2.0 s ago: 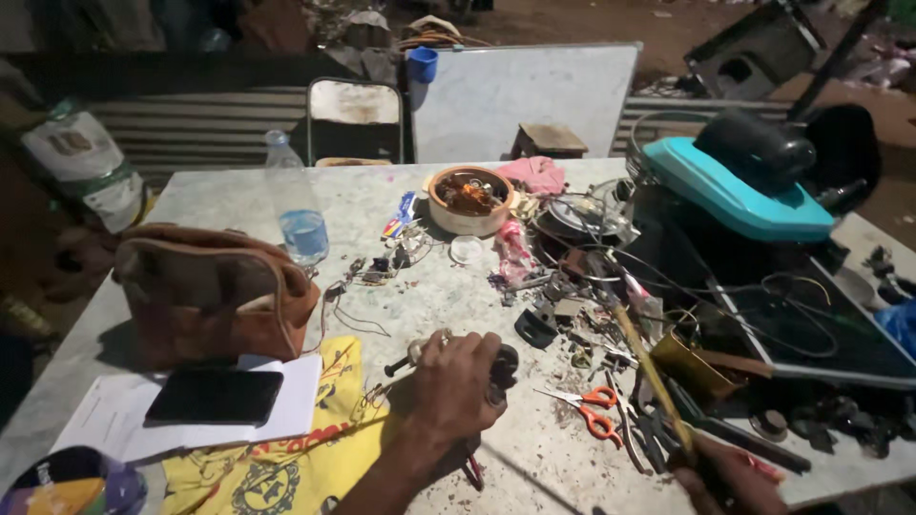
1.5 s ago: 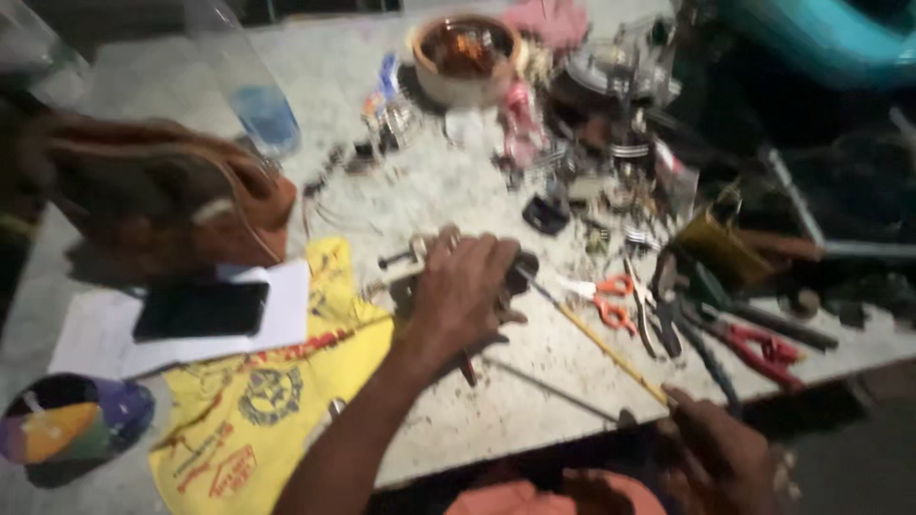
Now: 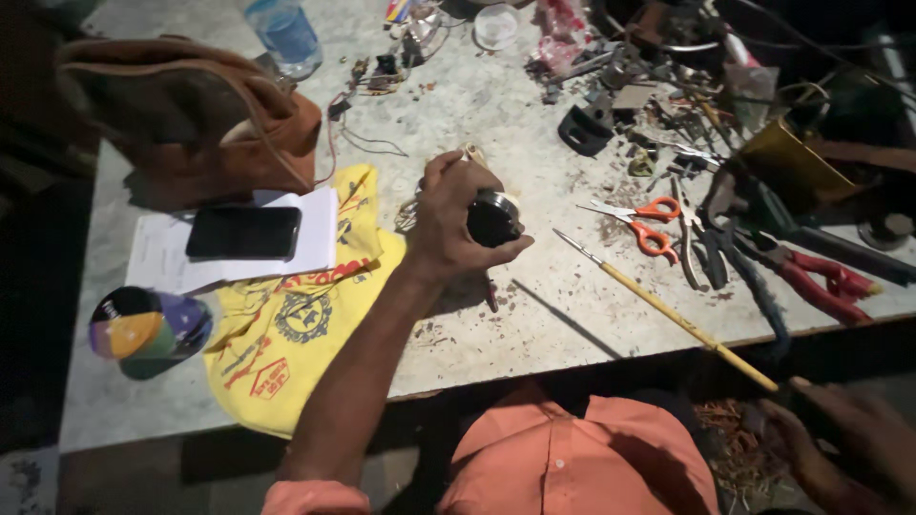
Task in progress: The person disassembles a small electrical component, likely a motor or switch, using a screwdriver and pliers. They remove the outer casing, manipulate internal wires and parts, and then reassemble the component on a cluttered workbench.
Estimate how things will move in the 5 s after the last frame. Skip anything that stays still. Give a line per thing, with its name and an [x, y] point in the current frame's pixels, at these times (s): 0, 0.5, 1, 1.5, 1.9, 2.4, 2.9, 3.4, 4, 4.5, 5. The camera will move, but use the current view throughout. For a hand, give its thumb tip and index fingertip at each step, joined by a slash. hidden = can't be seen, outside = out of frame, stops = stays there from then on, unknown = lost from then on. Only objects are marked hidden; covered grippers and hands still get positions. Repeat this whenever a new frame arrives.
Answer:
small electric motor with black round casing: [487, 215] [486, 224] [500, 240] [516, 226] [536, 220] [533, 213] [514, 212] [535, 213] [517, 216] stops
long yellow screwdriver with green handle: [723, 353] [713, 360] [810, 355] [726, 336] [735, 296] [741, 273] [776, 228] [733, 254] [680, 237] [670, 226] [662, 217]
left hand: [526, 242]/[494, 193] [530, 251]/[498, 212] [543, 278]/[513, 241] [558, 257]/[534, 214] [575, 261]/[556, 199] [573, 247]/[544, 198] [551, 242]/[525, 201] [564, 240]/[550, 201] [550, 256]/[532, 201] [552, 246]/[528, 203] [561, 236]/[522, 209]
right hand: [773, 412]/[790, 383] [764, 411]/[780, 382] [791, 393]/[799, 365] [792, 400]/[772, 338] [830, 366]/[789, 295] [824, 346]/[789, 265] [856, 277]/[838, 234] [762, 274]/[731, 262] [745, 279]/[738, 231] [724, 253]/[720, 220] [724, 248]/[705, 204]

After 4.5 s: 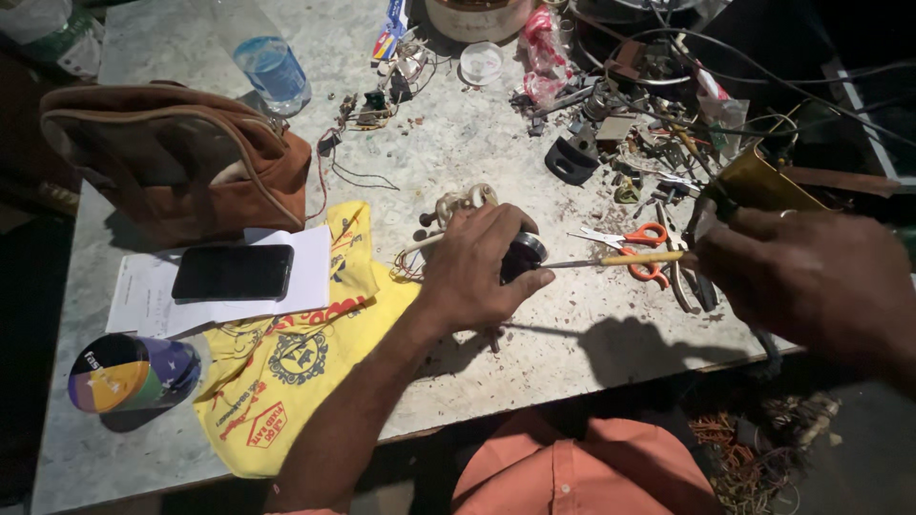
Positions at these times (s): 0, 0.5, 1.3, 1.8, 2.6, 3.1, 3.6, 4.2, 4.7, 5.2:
small electric motor with black round casing: [515, 250] [510, 251] [515, 251] [516, 253] [503, 254] [492, 255] [499, 259] [505, 244] [503, 235] [497, 238]
long yellow screwdriver with green handle: [664, 257] [655, 252] [666, 302] [654, 315] [630, 246] [593, 200] [542, 180] [563, 182] stops
red-handled pliers: [806, 292] [806, 292] [806, 292] [806, 292] [806, 292] [806, 292] [806, 292] [806, 292] [806, 292] [836, 284]
left hand: [552, 280]/[526, 238] [561, 271]/[521, 245] [566, 275]/[526, 249] [564, 268]/[525, 250] [544, 286]/[511, 231] [530, 305]/[502, 234] [518, 299]/[508, 230] [538, 273]/[519, 227] [542, 258]/[505, 213] [540, 261]/[501, 215]
right hand: [717, 281]/[710, 249] [718, 278]/[696, 234] [704, 334]/[712, 307] [678, 341]/[702, 343] [618, 276]/[632, 254] [589, 218]/[585, 193] [532, 191]/[533, 163] [734, 265]/[752, 234] [786, 310]/[816, 291] [838, 319]/[854, 288]

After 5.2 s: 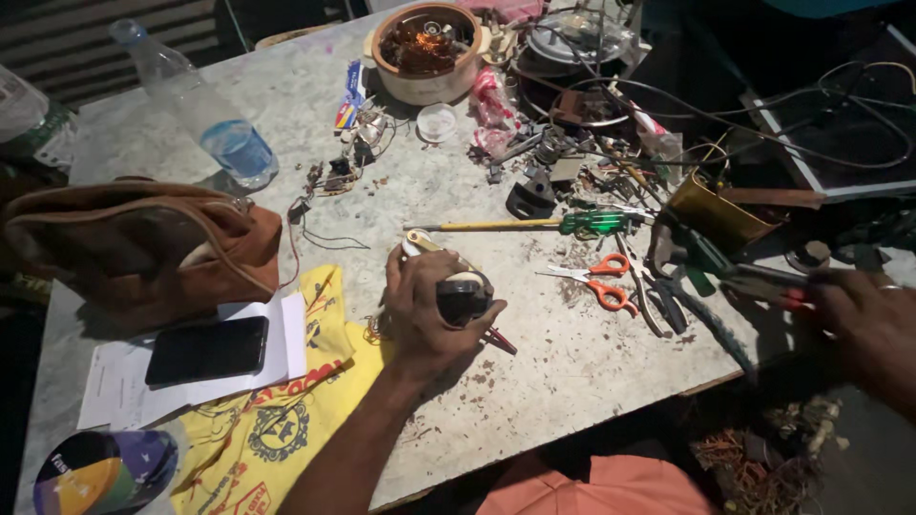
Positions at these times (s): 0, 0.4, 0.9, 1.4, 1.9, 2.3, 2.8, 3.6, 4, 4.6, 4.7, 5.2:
red-handled pliers: [790, 295] [846, 329] [627, 293] [522, 263] [503, 272] [507, 272] [514, 286] [508, 301] [510, 300] [518, 317] [516, 316] [531, 286]
left hand: [502, 308]/[457, 270] [498, 310]/[457, 275] [495, 311]/[453, 277] [482, 322]/[448, 284] [484, 316]/[451, 280] [480, 322]/[446, 271] [473, 328]/[446, 270] [476, 334]/[442, 265] [477, 333]/[438, 267] [481, 329]/[439, 271] stops
right hand: [802, 328]/[809, 296] [797, 332]/[803, 324] [644, 317]/[648, 275] [563, 270]/[560, 233] [562, 254]/[525, 251] [589, 252]/[535, 240] [598, 286]/[547, 242] [570, 309]/[553, 276] [576, 309]/[575, 287] [575, 345]/[561, 311] [572, 339]/[551, 307] [593, 288]/[574, 263]

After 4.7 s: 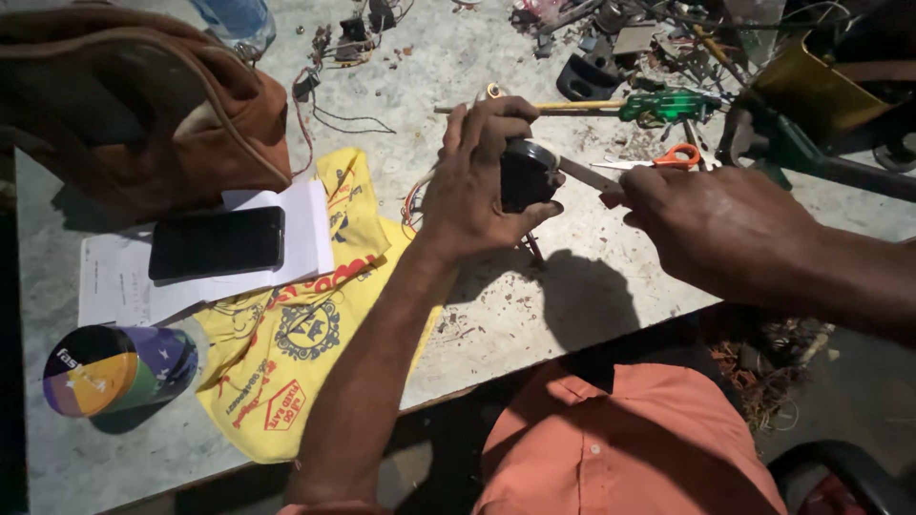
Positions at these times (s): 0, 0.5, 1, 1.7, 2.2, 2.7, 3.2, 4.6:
small electric motor with black round casing: [524, 170] [524, 171] [531, 167] [540, 148] [539, 148] [556, 160] [589, 200] [576, 181]
long yellow screwdriver with green handle: [591, 106] [591, 106] [591, 106] [591, 106] [603, 102] [738, 92] [751, 307] [643, 334]
red-handled pliers: [613, 192] [633, 157] [714, 170] hidden hidden [748, 181] stops
left hand: [556, 214]/[521, 135] [560, 215]/[522, 132] [578, 203]/[529, 133] [575, 177]/[548, 119] [574, 176]/[540, 113] [586, 188]/[559, 135] [613, 244]/[606, 197] [635, 231]/[578, 175]
right hand: [662, 226]/[637, 190] [700, 163]/[671, 136] [710, 190]/[741, 130] [657, 122]/[662, 82] [662, 112]/[664, 85] [783, 156]/[797, 104] [781, 346]/[769, 316] [698, 409]/[691, 369]

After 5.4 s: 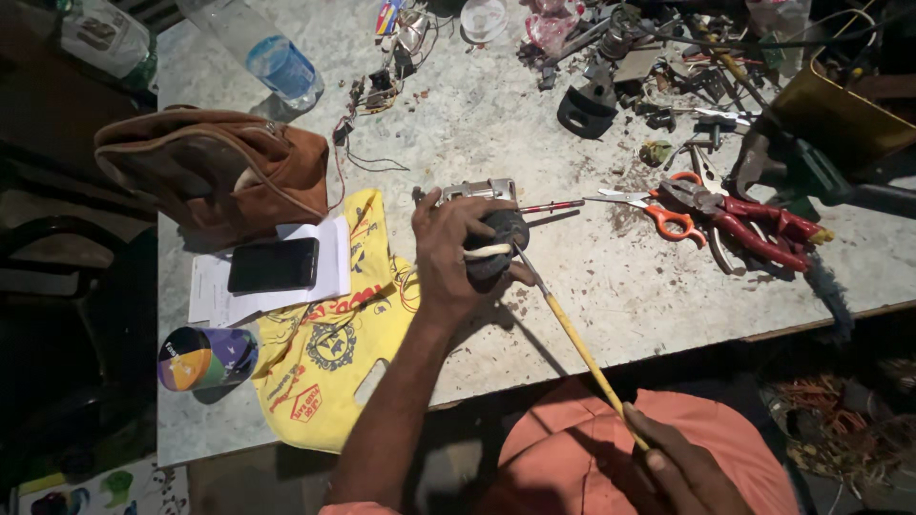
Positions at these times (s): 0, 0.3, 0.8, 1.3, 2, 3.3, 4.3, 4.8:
long yellow screwdriver with green handle: [603, 382] [598, 387] [597, 387] [604, 380] [589, 390] [597, 378] [578, 382] [580, 389]
left hand: [542, 275]/[492, 233] [540, 277]/[488, 231] [539, 270]/[490, 229] [533, 267]/[483, 221] [529, 266]/[479, 222] [524, 265]/[474, 235] [524, 260]/[474, 225] [527, 258]/[474, 233]
right hand: [657, 450]/[634, 423] [643, 454]/[623, 422] [642, 456]/[626, 422] [656, 445]/[634, 415] [631, 454]/[610, 419] [638, 436]/[624, 399] [594, 428]/[591, 380] [583, 422]/[580, 372]

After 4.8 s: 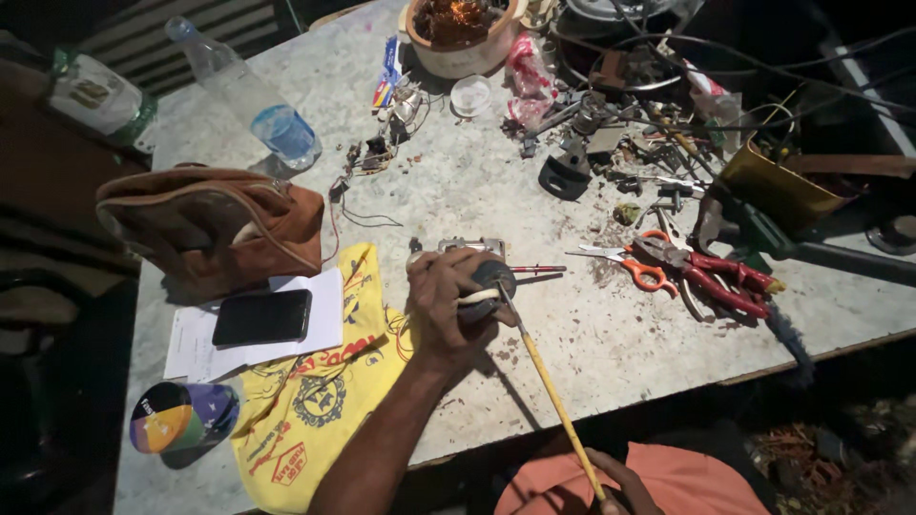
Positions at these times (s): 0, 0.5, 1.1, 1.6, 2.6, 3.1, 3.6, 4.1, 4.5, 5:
small electric motor with black round casing: [481, 283] [481, 284] [477, 297] [475, 301] [480, 303] [486, 296] [487, 282] [485, 281] [486, 260] hidden
long yellow screwdriver with green handle: [574, 436] [572, 440] [598, 428] [648, 383] [685, 333] [669, 327] [683, 333] [595, 265] [605, 277] [605, 277]
left hand: [523, 305]/[476, 282] [520, 303]/[479, 286] [522, 325]/[484, 259] [505, 314]/[474, 259] [500, 318]/[466, 260] [512, 316]/[474, 260] [502, 301]/[477, 263] [496, 312]/[477, 265] [501, 277]/[502, 231] unknown
right hand: [579, 470]/[572, 419] [575, 475]/[560, 444] [618, 470]/[614, 462] [749, 492]/[712, 419] [805, 417]/[748, 373] [782, 411]/[736, 363] [690, 378]/[696, 346] [619, 313]/[631, 300] [673, 289]/[692, 256] [697, 295]/[725, 251]

